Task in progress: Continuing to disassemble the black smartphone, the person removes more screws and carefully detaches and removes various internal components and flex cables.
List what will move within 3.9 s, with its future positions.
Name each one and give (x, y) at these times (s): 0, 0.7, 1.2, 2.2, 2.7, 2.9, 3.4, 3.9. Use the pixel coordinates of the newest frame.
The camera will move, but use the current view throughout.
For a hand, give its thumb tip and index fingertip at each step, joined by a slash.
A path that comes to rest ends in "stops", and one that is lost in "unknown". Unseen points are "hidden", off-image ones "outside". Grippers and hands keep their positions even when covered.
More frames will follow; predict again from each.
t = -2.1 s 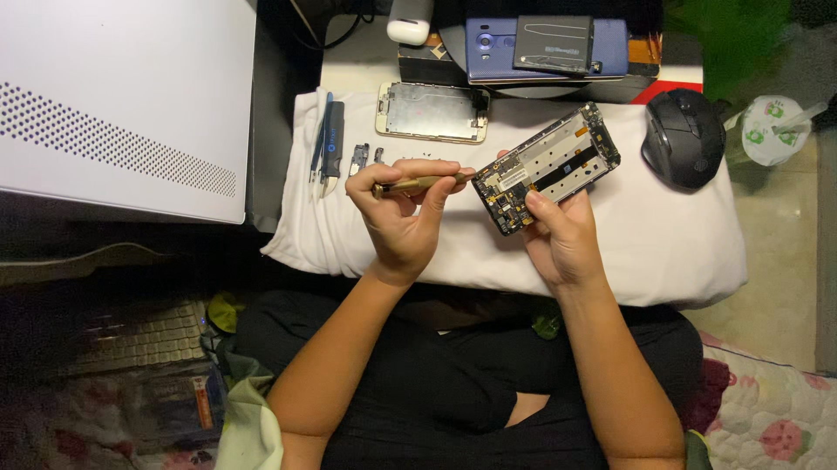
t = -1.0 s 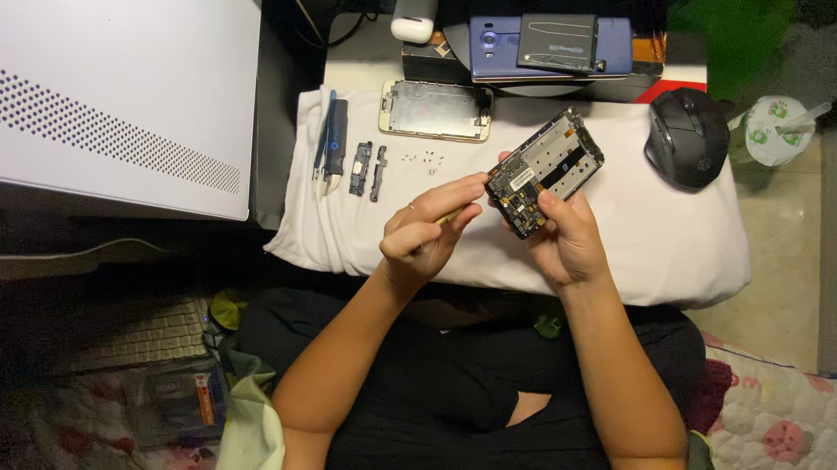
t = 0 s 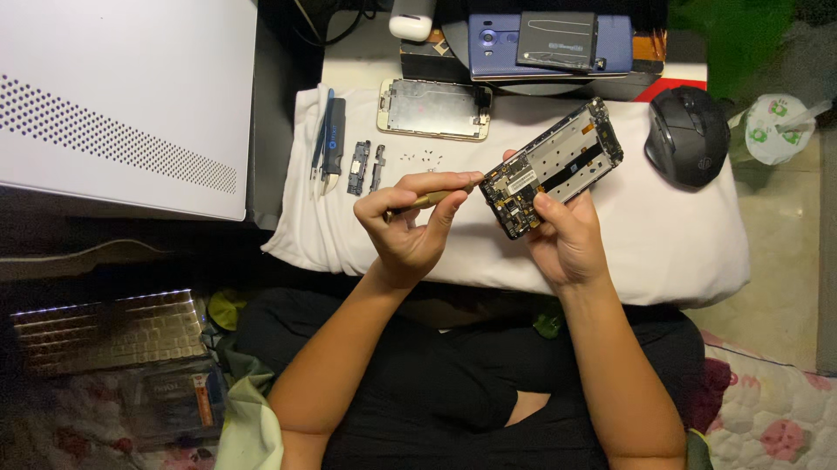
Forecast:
opened black smartphone: (551, 168) (549, 168) (542, 174) (550, 168) (545, 173) (547, 169) (537, 170) (514, 251)
gold precision screwdriver: (429, 200) (427, 197) (436, 210) (450, 176) (438, 173) (441, 171) (430, 164) (438, 187)
left hand: (461, 200)/(411, 202) (461, 198)/(411, 195) (475, 206)/(424, 215) (479, 186)/(468, 180) (470, 182)/(463, 196) (473, 179)/(465, 196) (469, 184)/(463, 168) (469, 217)/(470, 203)
right hand: (533, 204)/(540, 151) (529, 202)/(538, 148) (526, 201)/(530, 158) (513, 204)/(531, 155) (498, 216)/(518, 162) (501, 218)/(526, 156) (606, 209)/(529, 158) (535, 232)/(469, 218)

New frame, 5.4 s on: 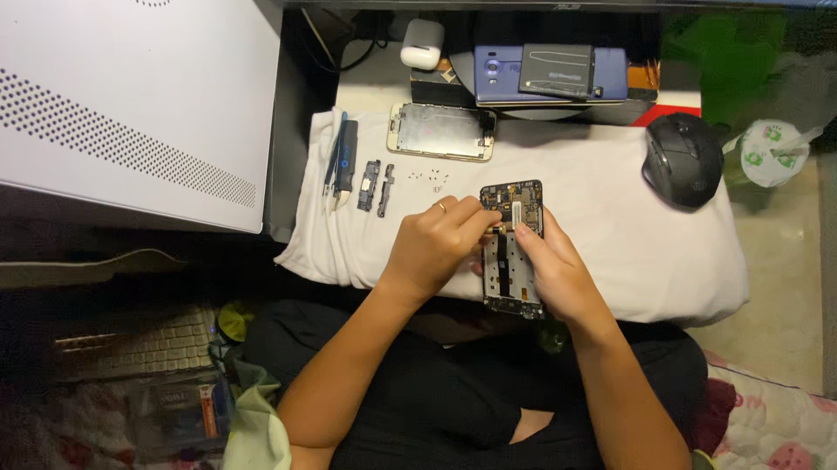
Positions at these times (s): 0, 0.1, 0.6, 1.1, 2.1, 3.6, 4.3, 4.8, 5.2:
opened black smartphone: (513, 249) (513, 250) (516, 248) (517, 245) (514, 241) (530, 223) stops
gold precision screwdriver: hidden hidden hidden hidden hidden (460, 194) (470, 193) (474, 196) (479, 204)
left hand: (492, 223)/(487, 227) (492, 221)/(488, 227) (499, 221)/(494, 226) (506, 224)/(497, 223) (487, 230)/(487, 220) (471, 196)/(470, 195) (471, 194)/(472, 191) (476, 197)/(479, 194) (483, 203)/(485, 199)
right hand: (519, 237)/(501, 203) (519, 235)/(501, 202) (523, 235)/(506, 204) (523, 236)/(505, 208) (520, 230)/(495, 206) (538, 202)/(520, 185) (529, 202)/(519, 191) (535, 211)/(531, 193) (501, 228)/(526, 178)

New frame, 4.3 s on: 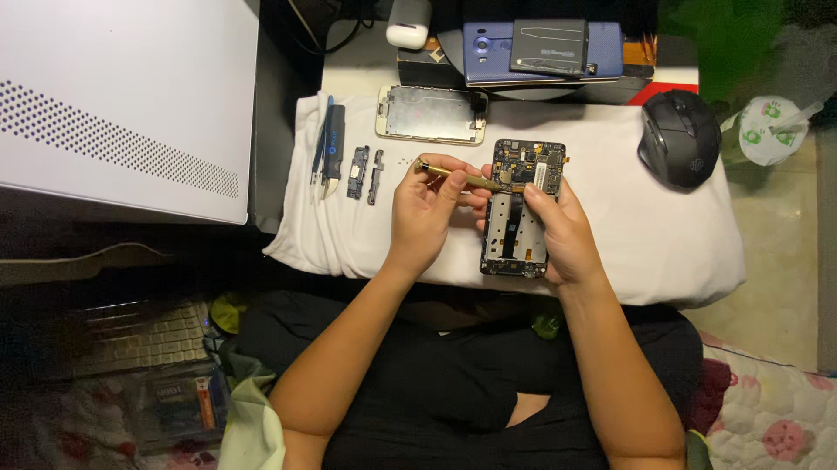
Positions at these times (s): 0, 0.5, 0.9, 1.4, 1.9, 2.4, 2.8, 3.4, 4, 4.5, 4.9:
gold precision screwdriver: (460, 176) (465, 180) (470, 187) (487, 205) (489, 226) (487, 249) (484, 260) (492, 249) (403, 163) (462, 188) (464, 189)
left hand: (462, 177)/(463, 175) (467, 181)/(470, 177) (474, 187)/(477, 183) (512, 228)/(504, 200) (517, 269)/(510, 226) (507, 253)/(500, 250) (510, 268)/(500, 265) (510, 280)/(507, 259) (417, 164)/(423, 156) (472, 198)/(446, 152) (475, 200)/(449, 153)
right hand: (521, 184)/(511, 173) (528, 194)/(524, 175) (493, 212)/(519, 160) (479, 217)/(530, 162) (494, 216)/(521, 162) (504, 210)/(521, 166) (513, 204)/(528, 167) (505, 211)/(523, 169) (518, 198)/(513, 176) stops

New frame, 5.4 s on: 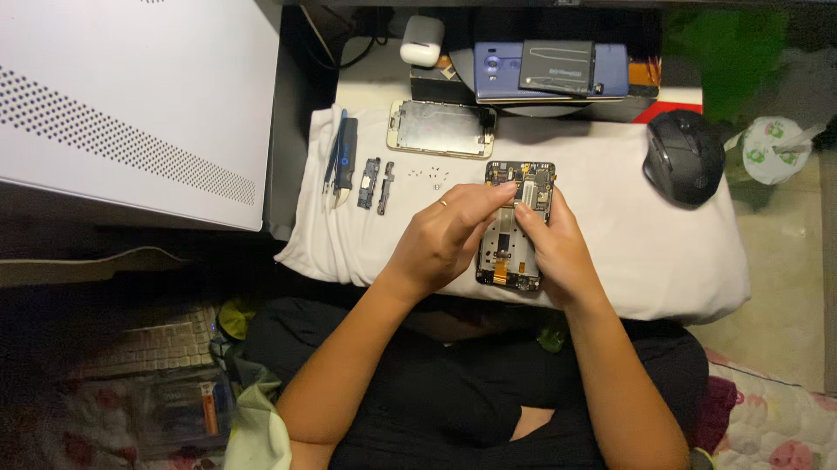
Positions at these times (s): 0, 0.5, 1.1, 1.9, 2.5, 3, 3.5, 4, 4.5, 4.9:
left hand: (496, 219)/(512, 192) (494, 216)/(509, 187) (494, 214)/(507, 186) (493, 215)/(506, 184) (494, 217)/(499, 186) (493, 213)/(508, 188) (492, 215)/(498, 181) (491, 213)/(504, 182) (491, 216)/(498, 183) (490, 212)/(499, 176)

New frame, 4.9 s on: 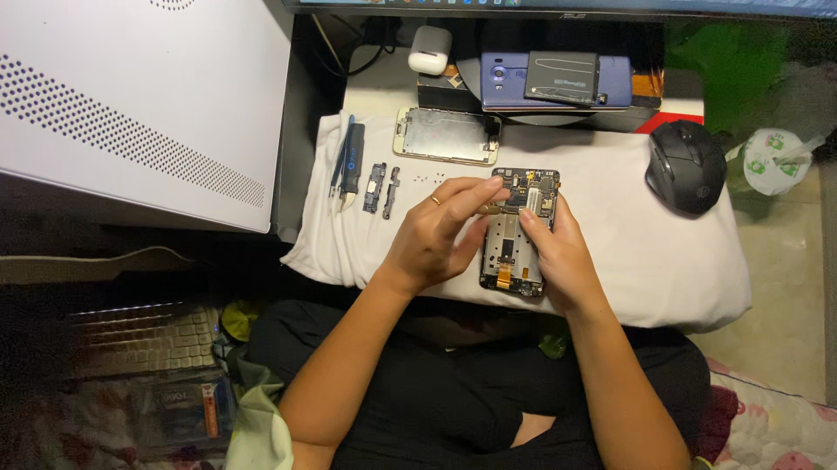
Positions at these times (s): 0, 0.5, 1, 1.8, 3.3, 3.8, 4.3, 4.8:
gold precision screwdriver: (489, 209) (485, 208) (483, 206) (473, 204) (434, 165) (461, 183) (470, 189) (491, 205)
left hand: (494, 218)/(503, 182) (493, 220)/(494, 182) (496, 217)/(492, 176) (489, 218)/(468, 173) (447, 173)/(443, 160) (474, 202)/(442, 153) (481, 208)/(456, 161) (502, 214)/(518, 186)

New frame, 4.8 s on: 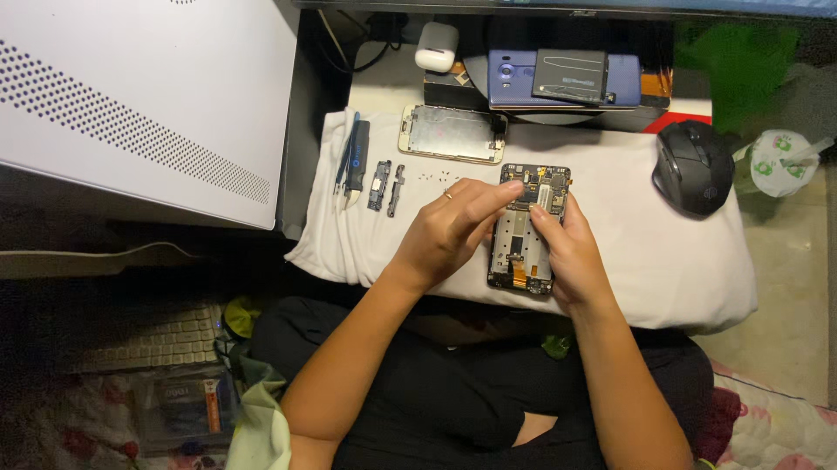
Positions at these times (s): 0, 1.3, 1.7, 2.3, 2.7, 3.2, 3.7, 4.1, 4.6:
left hand: (508, 213)/(525, 185) (498, 213)/(509, 182) (495, 212)/(506, 182) (501, 210)/(513, 183) (500, 212)/(511, 180) stops

